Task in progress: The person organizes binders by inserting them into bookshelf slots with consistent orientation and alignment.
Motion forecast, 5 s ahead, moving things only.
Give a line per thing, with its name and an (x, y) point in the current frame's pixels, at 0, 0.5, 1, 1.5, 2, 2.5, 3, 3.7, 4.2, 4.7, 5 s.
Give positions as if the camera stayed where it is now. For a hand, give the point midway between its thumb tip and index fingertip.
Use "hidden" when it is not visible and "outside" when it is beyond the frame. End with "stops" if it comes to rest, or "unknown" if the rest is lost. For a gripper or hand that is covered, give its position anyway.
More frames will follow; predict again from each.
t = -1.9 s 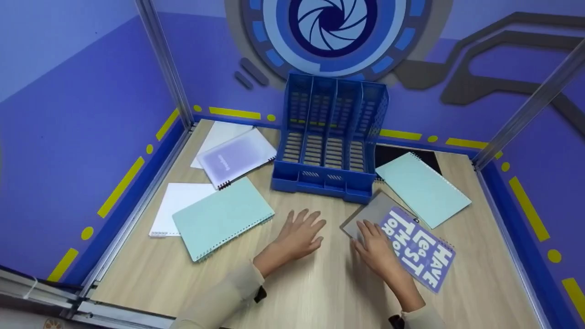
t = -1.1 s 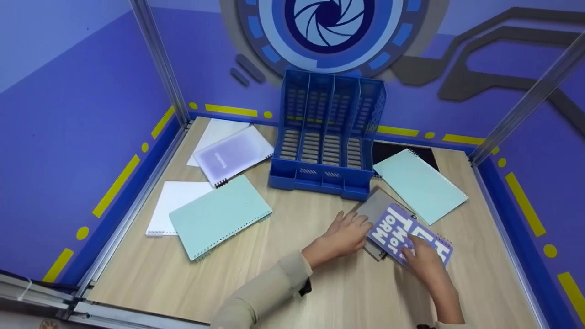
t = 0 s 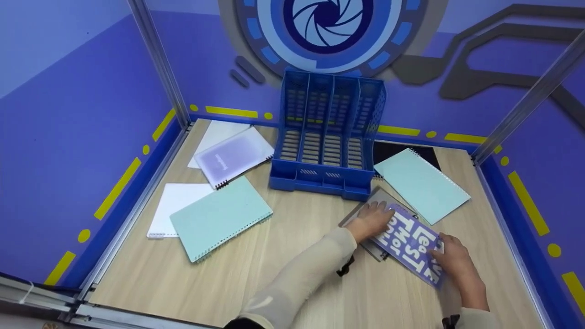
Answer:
purple notebook with large white lettering: (411, 243) (413, 244) (411, 244) (411, 243) (412, 248) (408, 250) (399, 253) (382, 252) (378, 241) (379, 219) (381, 215)
left hand: (394, 221) (394, 222) (395, 220) (390, 218) (395, 218) (399, 216) (409, 214) (401, 217) (395, 205) (330, 181) (291, 171)
right hand: (438, 246) (438, 243) (437, 242) (433, 242) (438, 243) (429, 249) (418, 250) (398, 257) (393, 249) (392, 241) (394, 237)

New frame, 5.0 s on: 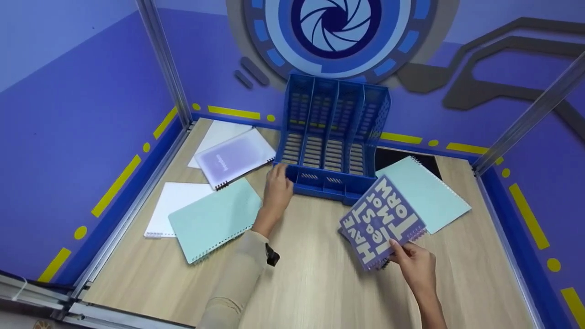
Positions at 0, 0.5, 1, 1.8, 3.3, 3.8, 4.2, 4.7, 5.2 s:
purple notebook with large white lettering: (382, 223) (385, 218) (388, 210) (387, 184) (384, 169) (390, 158) (390, 151) (387, 138) (381, 140)
left hand: (292, 175) (279, 174) (278, 180) (275, 180) (276, 179) (276, 181) (277, 178) stops
right hand: (393, 246) (394, 243) (396, 236) (388, 209) (384, 191) (390, 182) (389, 173) (385, 167) (379, 167)

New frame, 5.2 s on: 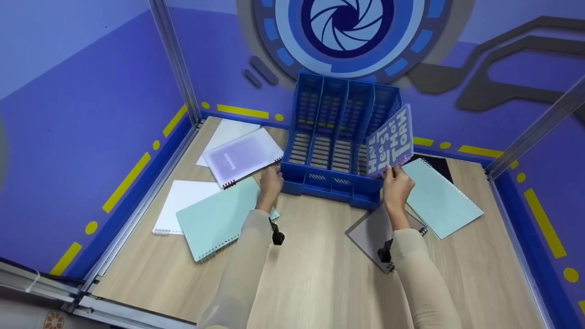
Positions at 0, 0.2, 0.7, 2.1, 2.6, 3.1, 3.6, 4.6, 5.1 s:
purple notebook with large white lettering: (390, 142) (387, 142) (380, 142) (375, 135) stops
left hand: (284, 174) (284, 174) (284, 174) (285, 175) (285, 176) (284, 179) (283, 177) (284, 176) (297, 181)
right hand: (388, 169) (385, 168) (377, 162) (370, 157) (370, 156) (369, 160) (374, 158) (410, 206) (424, 241)

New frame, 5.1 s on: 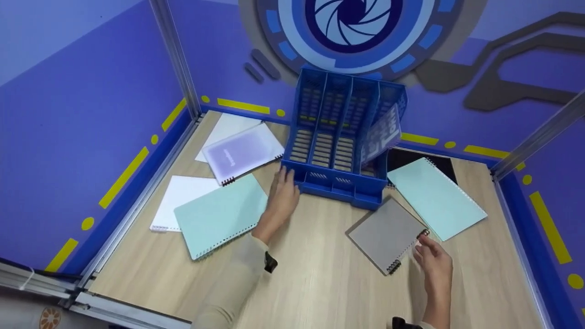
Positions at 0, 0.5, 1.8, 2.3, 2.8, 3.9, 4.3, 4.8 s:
gray spiral notebook: (387, 235) (387, 235) (383, 237) (379, 240) (377, 243) (387, 248) (398, 235) (414, 227)
left hand: (297, 180) (347, 226) (389, 264) (385, 272) (381, 277) (381, 272) (386, 265) (377, 243)
right hand: (425, 244) (425, 255) (418, 262) (414, 261) (414, 263) (409, 260) (416, 250) (428, 244)

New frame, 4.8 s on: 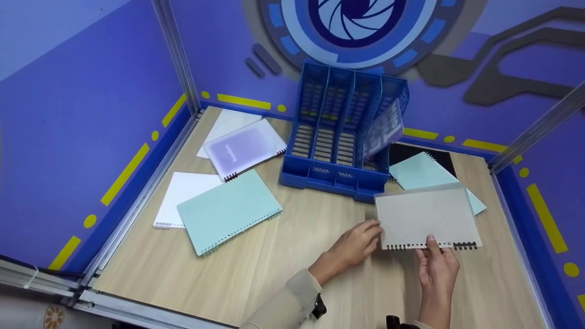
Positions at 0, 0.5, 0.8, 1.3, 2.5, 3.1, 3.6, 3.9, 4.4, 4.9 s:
gray spiral notebook: (427, 218) (433, 216) (431, 213) (435, 213) (423, 181) (423, 165) (415, 155) (407, 147) (402, 141) (401, 144)
left hand: (382, 236) (323, 186) (297, 168) (289, 168) (287, 175) (287, 175) (289, 169) stops
right hand: (432, 236) (439, 234) (437, 231) (440, 231) (426, 201) (426, 183) (417, 172) (411, 165) (408, 160) (406, 157)

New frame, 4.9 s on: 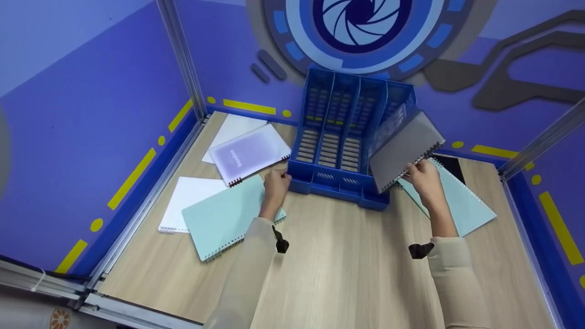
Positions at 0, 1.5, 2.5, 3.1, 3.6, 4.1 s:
gray spiral notebook: (407, 151) (410, 139) (392, 143) (391, 143) stops
right hand: (411, 164) (407, 159) (388, 164) (386, 165) (387, 160) (386, 157)

